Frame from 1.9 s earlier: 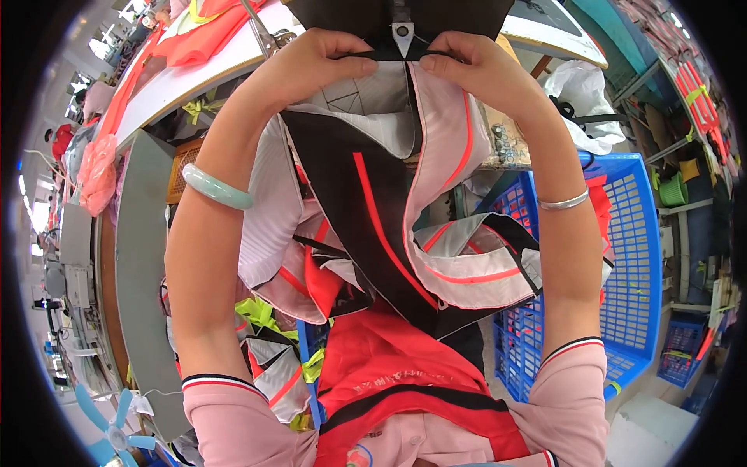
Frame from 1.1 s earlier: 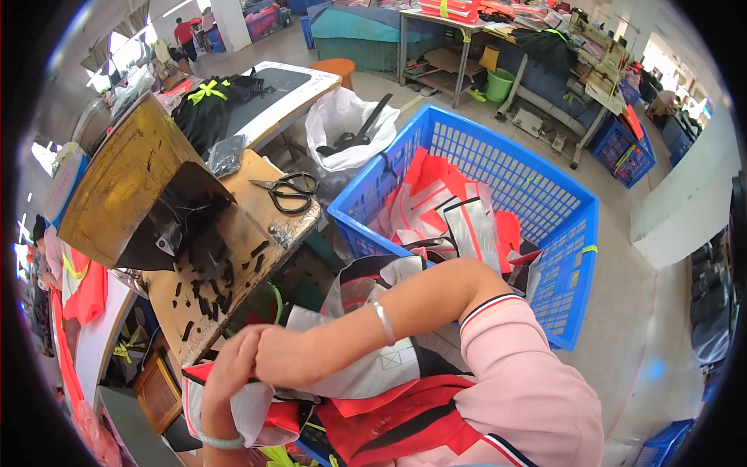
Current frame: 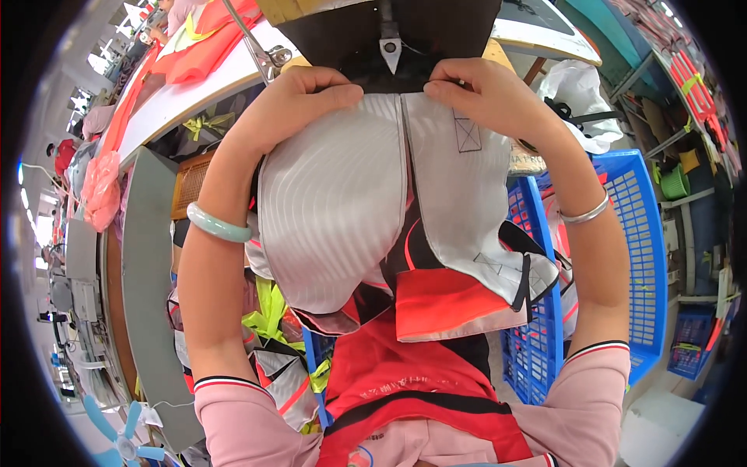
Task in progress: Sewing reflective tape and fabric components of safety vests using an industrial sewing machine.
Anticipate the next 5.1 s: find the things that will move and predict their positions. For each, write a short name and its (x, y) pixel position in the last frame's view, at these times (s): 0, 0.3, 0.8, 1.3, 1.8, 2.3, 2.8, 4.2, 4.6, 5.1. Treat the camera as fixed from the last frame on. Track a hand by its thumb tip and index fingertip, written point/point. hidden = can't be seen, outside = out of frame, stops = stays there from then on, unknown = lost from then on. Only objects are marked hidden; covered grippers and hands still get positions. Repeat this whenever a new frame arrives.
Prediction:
silver, black and orange safety vest: (465, 216) (464, 210) (535, 297) (527, 391) stops
silver, black and orange safety vest: (333, 204) (329, 197) (329, 262) (425, 284) (404, 296) (407, 256) (398, 205) (401, 211) (406, 294) (469, 319)
left hand: (358, 94)/(354, 102) (354, 78)/(351, 88) (353, 211)/(337, 206) (489, 223)/(475, 216) (431, 231)/(428, 227) (416, 196)/(399, 190) (377, 102)/(377, 103) (353, 80)/(354, 85) (529, 220)/(504, 198) (449, 251)/(446, 238)
right hand: (434, 90)/(444, 91) (426, 74)/(432, 76) (698, 248)/(694, 230) (702, 236)/(710, 209) (447, 267)/(455, 239) (469, 188)/(472, 173) (430, 99)/(434, 101) (472, 80)/(465, 77) (421, 224)/(427, 199) (503, 247)/(498, 226)

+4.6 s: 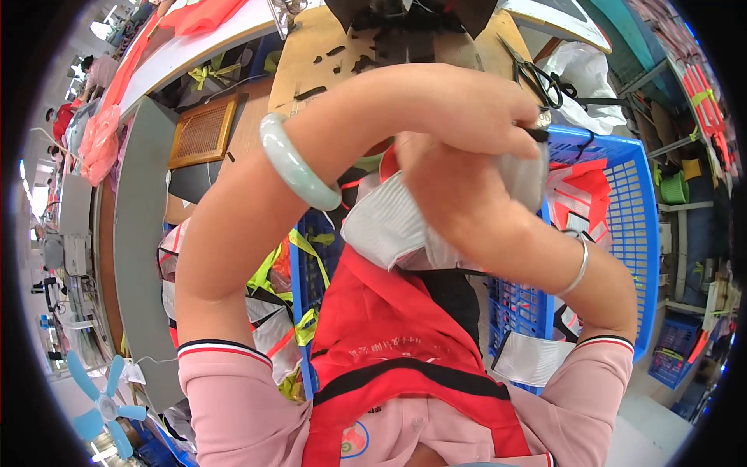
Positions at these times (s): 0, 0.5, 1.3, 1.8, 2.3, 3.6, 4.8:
silver, black and orange safety vest: (403, 222) (469, 239) (422, 140) (416, 128) (427, 239) (371, 160) (441, 261)
left hand: (529, 151)/(504, 136) (451, 165)/(447, 155) (388, 35)/(392, 42) (373, 2)/(375, 12) (445, 84)/(460, 83) (373, 41)/(374, 41) (412, 193)/(410, 199)
right hand: (422, 153)/(429, 130) (505, 159)/(500, 142) (432, 39)/(433, 43) (432, 11)/(431, 17) (439, 198)/(439, 191) (417, 21)/(416, 31) (527, 185)/(539, 151)

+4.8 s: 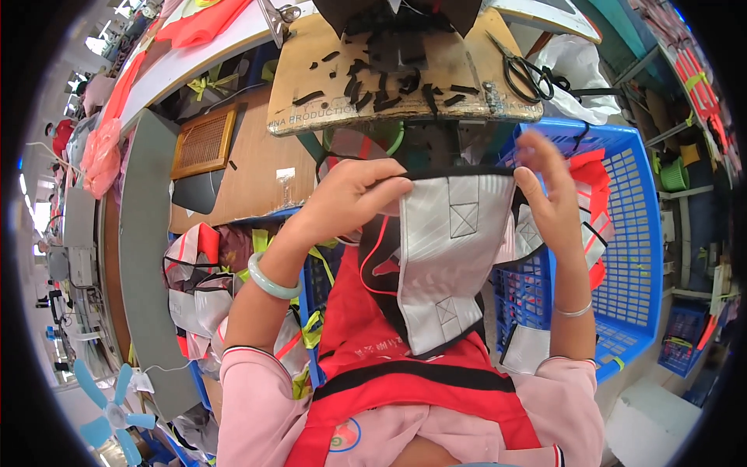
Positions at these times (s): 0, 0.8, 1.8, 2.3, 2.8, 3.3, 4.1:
silver, black and orange safety vest: (438, 251) (430, 196) (401, 151) (400, 235) (472, 266) (467, 186) (473, 154)
silver, black and orange safety vest: hidden hidden hidden hidden (376, 246) (354, 166) (365, 132)
left hand: (406, 186)/(405, 192) (379, 120)/(373, 110) (354, 28)/(354, 29) (438, 136)/(423, 134) (402, 222)/(394, 209) (378, 83)/(366, 84) (376, 30)/(372, 35)
right hand: (518, 171)/(527, 138) (441, 104)/(442, 98) (405, 22)/(402, 27) (409, 194)/(393, 171) (460, 195)/(462, 185) (442, 69)/(440, 63) (423, 25)/(432, 27)

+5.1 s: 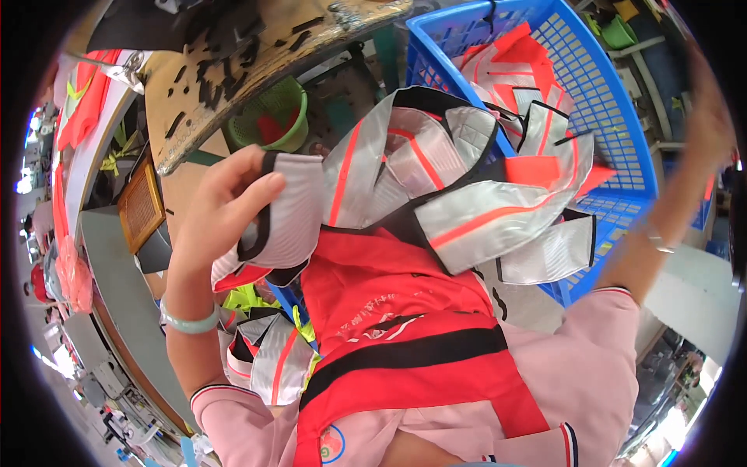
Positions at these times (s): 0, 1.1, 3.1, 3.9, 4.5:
silver, black and orange safety vest: (280, 222) (237, 225) (220, 137) (222, 203) (226, 147)
left hand: (274, 185)/(268, 190) (240, 188)/(234, 164) (167, 46)/(182, 42) (220, 137)/(216, 122) (199, 72)/(202, 60)

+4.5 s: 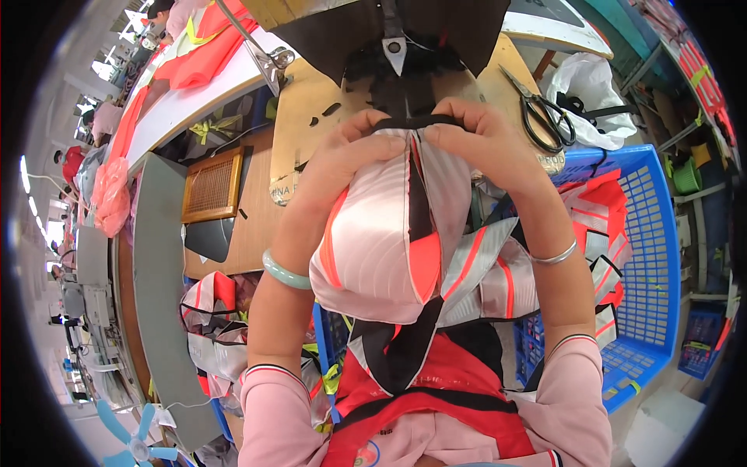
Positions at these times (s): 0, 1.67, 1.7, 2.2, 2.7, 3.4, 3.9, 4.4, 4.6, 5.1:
silver, black and orange safety vest: (391, 239) (377, 220) (378, 222) (379, 297) (392, 346) (480, 326) (470, 347) (466, 338) (436, 292) (393, 225)
left hand: (399, 145)/(398, 128) (360, 90)/(371, 80) (357, 94)/(369, 81) (298, 220)/(300, 197) (381, 290)/(390, 274) (444, 273)/(442, 264) (471, 287)/(472, 270) (426, 263)/(424, 242) (399, 202)/(394, 187) (370, 122)/(376, 115)
right hand: (430, 134)/(432, 138) (423, 68)/(416, 74) (428, 66)/(422, 72) (483, 215)/(477, 206) (471, 297)/(461, 264) (521, 317)/(495, 295) (479, 310)/(497, 268) (514, 254)/(516, 238) (484, 188)/(483, 170) (434, 103)/(431, 108)

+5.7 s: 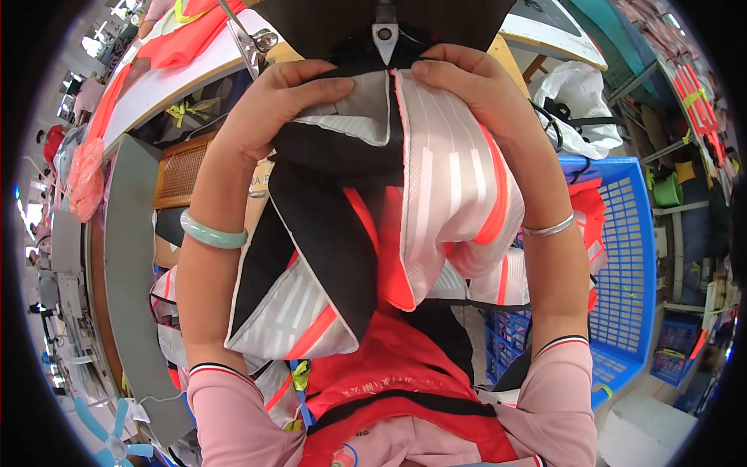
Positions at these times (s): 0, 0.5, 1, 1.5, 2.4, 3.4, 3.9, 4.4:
silver, black and orange safety vest: (373, 210) (403, 283) (458, 383) (467, 371) (420, 273) (426, 257) (445, 330) (459, 380)
left hand: (340, 88)/(351, 80) (373, 196)/(374, 183) (397, 292)/(409, 276) (465, 315)/(451, 304) (359, 129)/(366, 120) (324, 97)/(336, 97) (300, 275)/(307, 260) (429, 350)/(438, 340)
right hand: (421, 67)/(411, 72) (520, 198)/(481, 215) (473, 317)/(461, 309) (469, 321)/(466, 303) (425, 111)/(430, 114) (483, 64)/(480, 76) (599, 342)/(593, 347) (431, 366)/(428, 305)

